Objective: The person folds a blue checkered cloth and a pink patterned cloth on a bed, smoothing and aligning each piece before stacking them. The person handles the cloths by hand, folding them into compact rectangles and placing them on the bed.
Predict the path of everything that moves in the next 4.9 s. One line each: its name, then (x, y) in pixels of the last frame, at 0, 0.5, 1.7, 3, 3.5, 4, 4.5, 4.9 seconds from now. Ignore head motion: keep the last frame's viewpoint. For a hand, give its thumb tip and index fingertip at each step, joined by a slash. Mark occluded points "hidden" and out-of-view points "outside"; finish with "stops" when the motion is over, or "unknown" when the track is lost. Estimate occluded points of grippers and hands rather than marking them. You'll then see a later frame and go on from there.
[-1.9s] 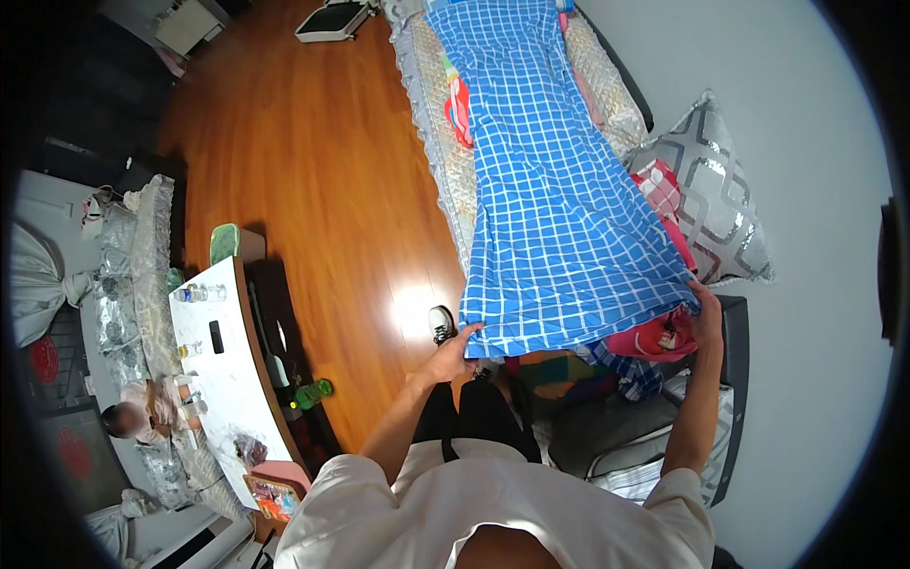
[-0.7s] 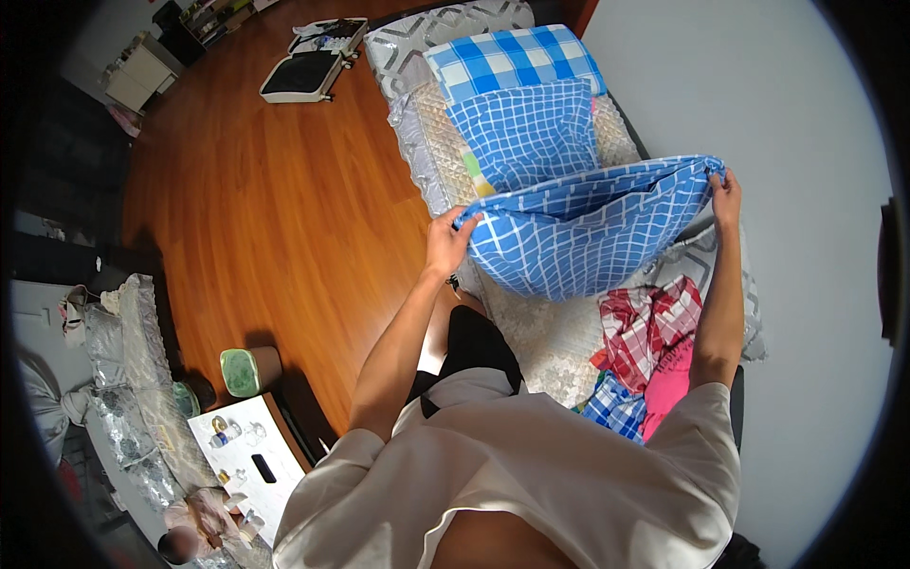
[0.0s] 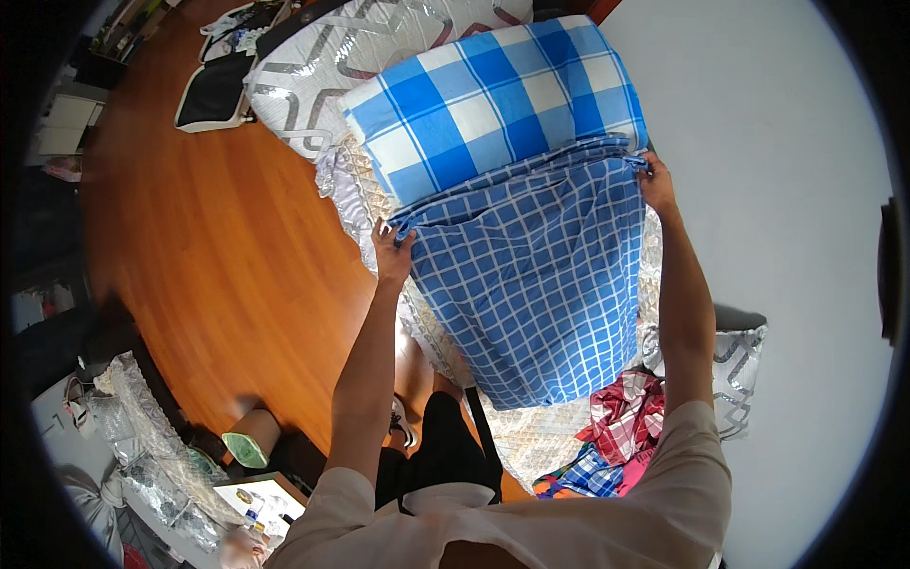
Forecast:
blue cloth with white grid pattern: (533, 270) (529, 274) outside (351, 514) (348, 495) (316, 538) (330, 522) (317, 557)
left hand: (411, 228)/(403, 223) (417, 230)/(416, 227) outside/(258, 568) (257, 518)/(255, 512) (298, 521)/(293, 518) (254, 547)/(247, 542) (294, 543)/(288, 540) outside/(269, 567)

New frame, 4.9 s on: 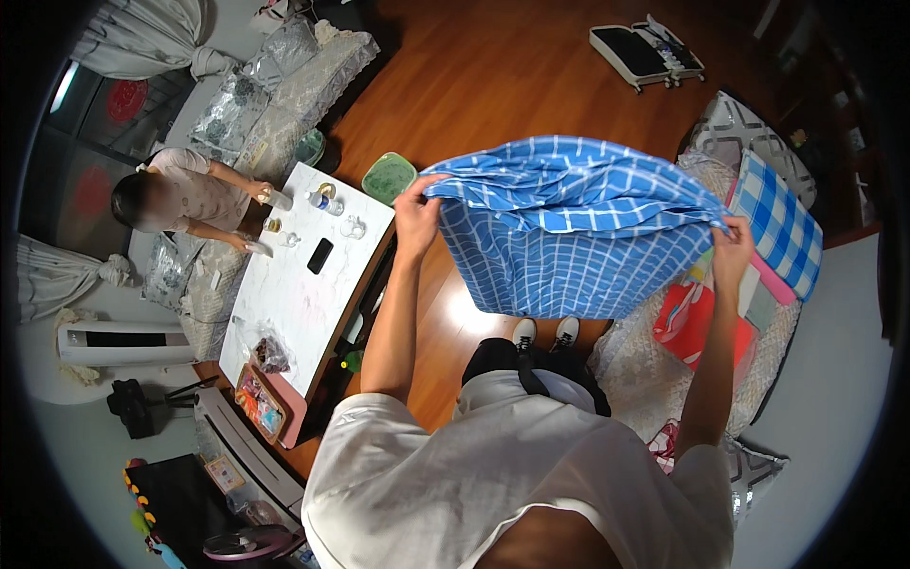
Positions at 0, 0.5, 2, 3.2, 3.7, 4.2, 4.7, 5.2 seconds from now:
blue cloth with white grid pattern: (562, 230) (566, 251) (561, 250) (597, 264) (552, 371) (600, 334) (718, 371) (628, 490)
left hand: (442, 193)/(448, 181) (452, 220)/(454, 214) (442, 219)/(442, 212) (455, 249)/(458, 239) (447, 380)/(453, 375) (494, 271)/(501, 267) (580, 260)/(588, 250) (537, 484)/(546, 492)
right hand: (714, 233)/(722, 227) (685, 250)/(691, 247) (697, 266)/(705, 262) (699, 326)/(702, 316) (640, 438)/(639, 423) (681, 394)/(691, 368) (773, 442)/(786, 434) (631, 558)/(640, 551)

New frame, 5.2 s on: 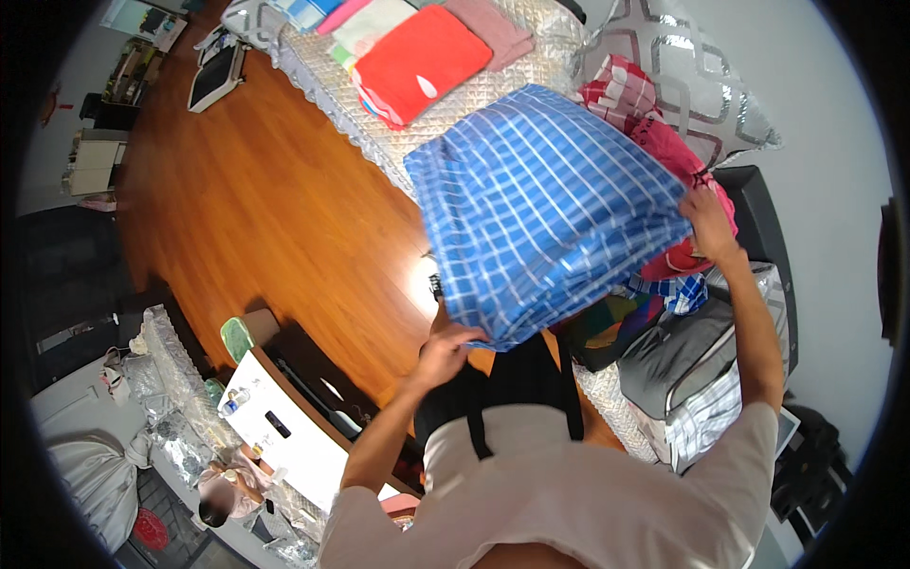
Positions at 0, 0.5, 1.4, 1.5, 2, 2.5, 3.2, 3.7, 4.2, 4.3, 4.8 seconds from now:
blue cloth with white grid pattern: (540, 213) (554, 222) (524, 194) (519, 195) (515, 192) (520, 190) (516, 183) (525, 187) (546, 205) (549, 207) (568, 217)
left hand: (466, 344)/(483, 338) (558, 361)/(563, 354) (435, 188)/(439, 188) (431, 191)/(435, 191) (417, 196)/(422, 195) (426, 194)/(426, 193) (481, 188)/(470, 165) (448, 186)/(429, 165) (421, 191)/(422, 183) (419, 190)/(419, 184) (486, 276)/(477, 259)
right hand: (695, 226)/(684, 209) (682, 255)/(678, 246) (484, 145)/(475, 142) (482, 145)/(479, 147) (479, 133)/(475, 130) (547, 91)/(566, 96) (495, 151)/(490, 130) (516, 158)/(517, 133) (557, 282)/(578, 273) (587, 297)/(609, 291) (669, 254)/(680, 244)

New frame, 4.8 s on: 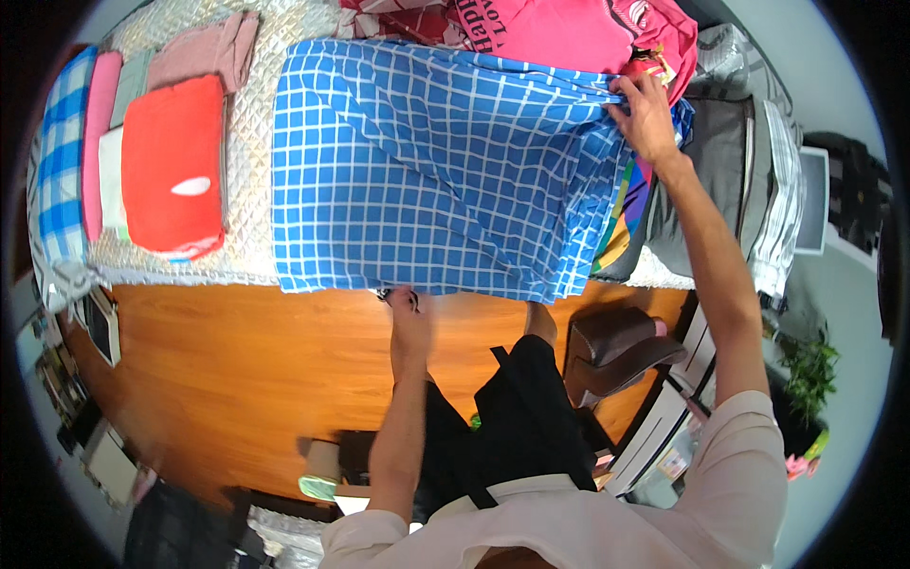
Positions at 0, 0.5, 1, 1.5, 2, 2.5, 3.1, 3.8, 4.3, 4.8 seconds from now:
blue cloth with white grid pattern: (448, 171) (472, 185) (481, 189) (468, 194) (469, 178) (470, 182) (446, 183) (449, 234) (487, 231) (501, 258)
left hand: (429, 296)/(406, 286) (556, 253)/(546, 242) (564, 283)/(560, 276) (562, 289)/(549, 276) (536, 279)/(524, 282) (541, 278)/(524, 275) (532, 279)/(521, 272) (515, 354)/(507, 339) (553, 362)/(540, 348) (577, 374)/(573, 363)
right hand: (611, 106)/(615, 83) (599, 91)/(594, 67) (611, 65)/(611, 54) (609, 76)/(618, 66) (611, 57)/(626, 47) (620, 52)/(634, 49) (596, 67)/(588, 44) (619, 77)/(606, 72) (661, 116)/(639, 89) (685, 110)/(665, 113)

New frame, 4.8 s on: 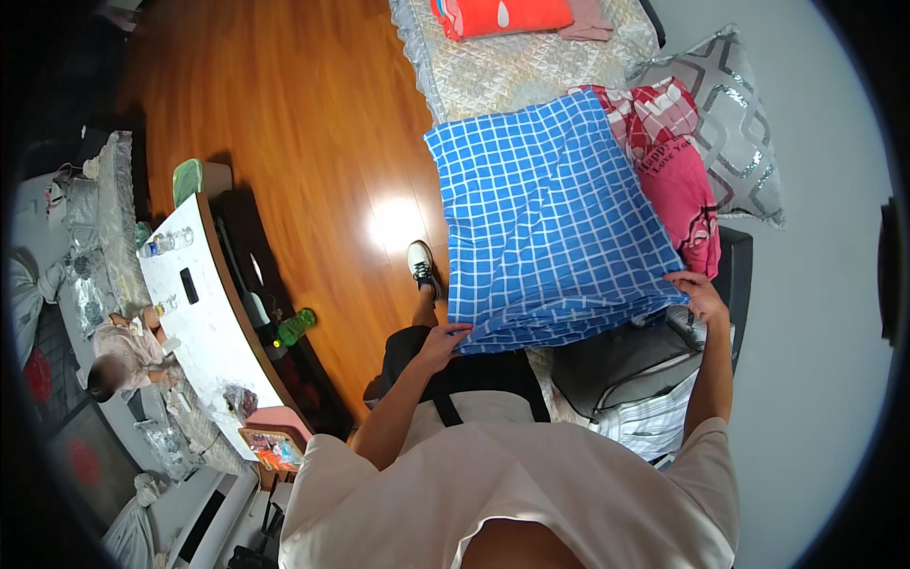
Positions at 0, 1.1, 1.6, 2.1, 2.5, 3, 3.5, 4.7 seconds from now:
blue cloth with white grid pattern: (547, 225) (328, 30) outside (497, 155) (517, 211) (501, 46) (559, 117) (559, 159)
left hand: (471, 331)/(474, 327) (180, 72)/(193, 62) (180, 37)/(194, 31) (385, 238)/(389, 233) (418, 293)/(423, 289) (264, 25)/(280, 17) (417, 191)/(421, 188) (455, 258)/(453, 245)
right hand: (677, 285)/(668, 277) outside outside (636, 217)/(632, 214) (635, 251)/(632, 247) (722, 24)/(710, 14) (708, 168)/(700, 161) (680, 196)/(670, 192)

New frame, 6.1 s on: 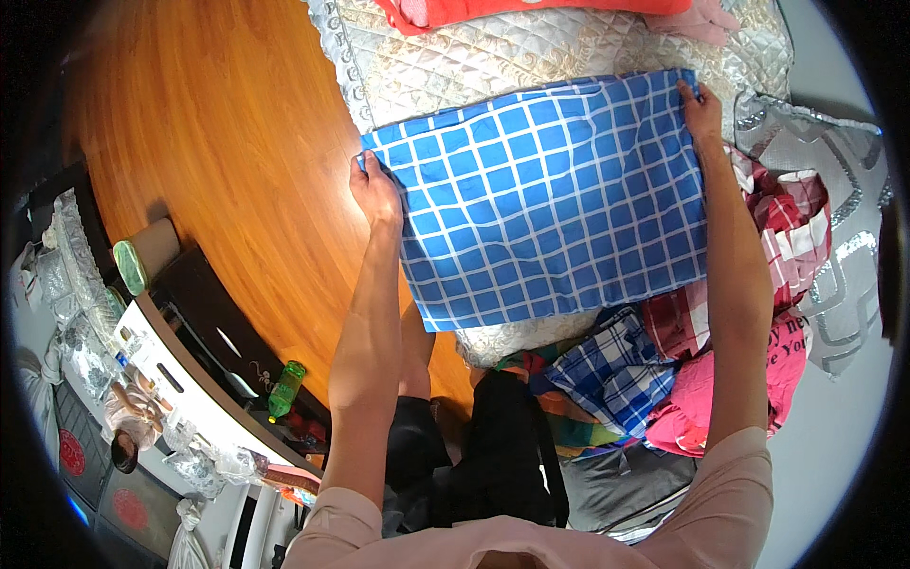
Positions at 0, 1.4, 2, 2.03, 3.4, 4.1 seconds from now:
blue cloth with white grid pattern: (547, 202) (511, 178) (520, 180) (521, 180) (516, 183) (512, 183)
left hand: (369, 153)/(383, 160) (365, 158)/(346, 151) (461, 112)/(434, 59) (449, 107)/(418, 55) (367, 210)/(335, 197) (373, 185)/(371, 169)
right hand: (675, 84)/(675, 88) (670, 201)/(687, 195) (624, 147)/(651, 117) (636, 146)/(663, 118) (644, 268)/(674, 255) (642, 252)/(655, 239)

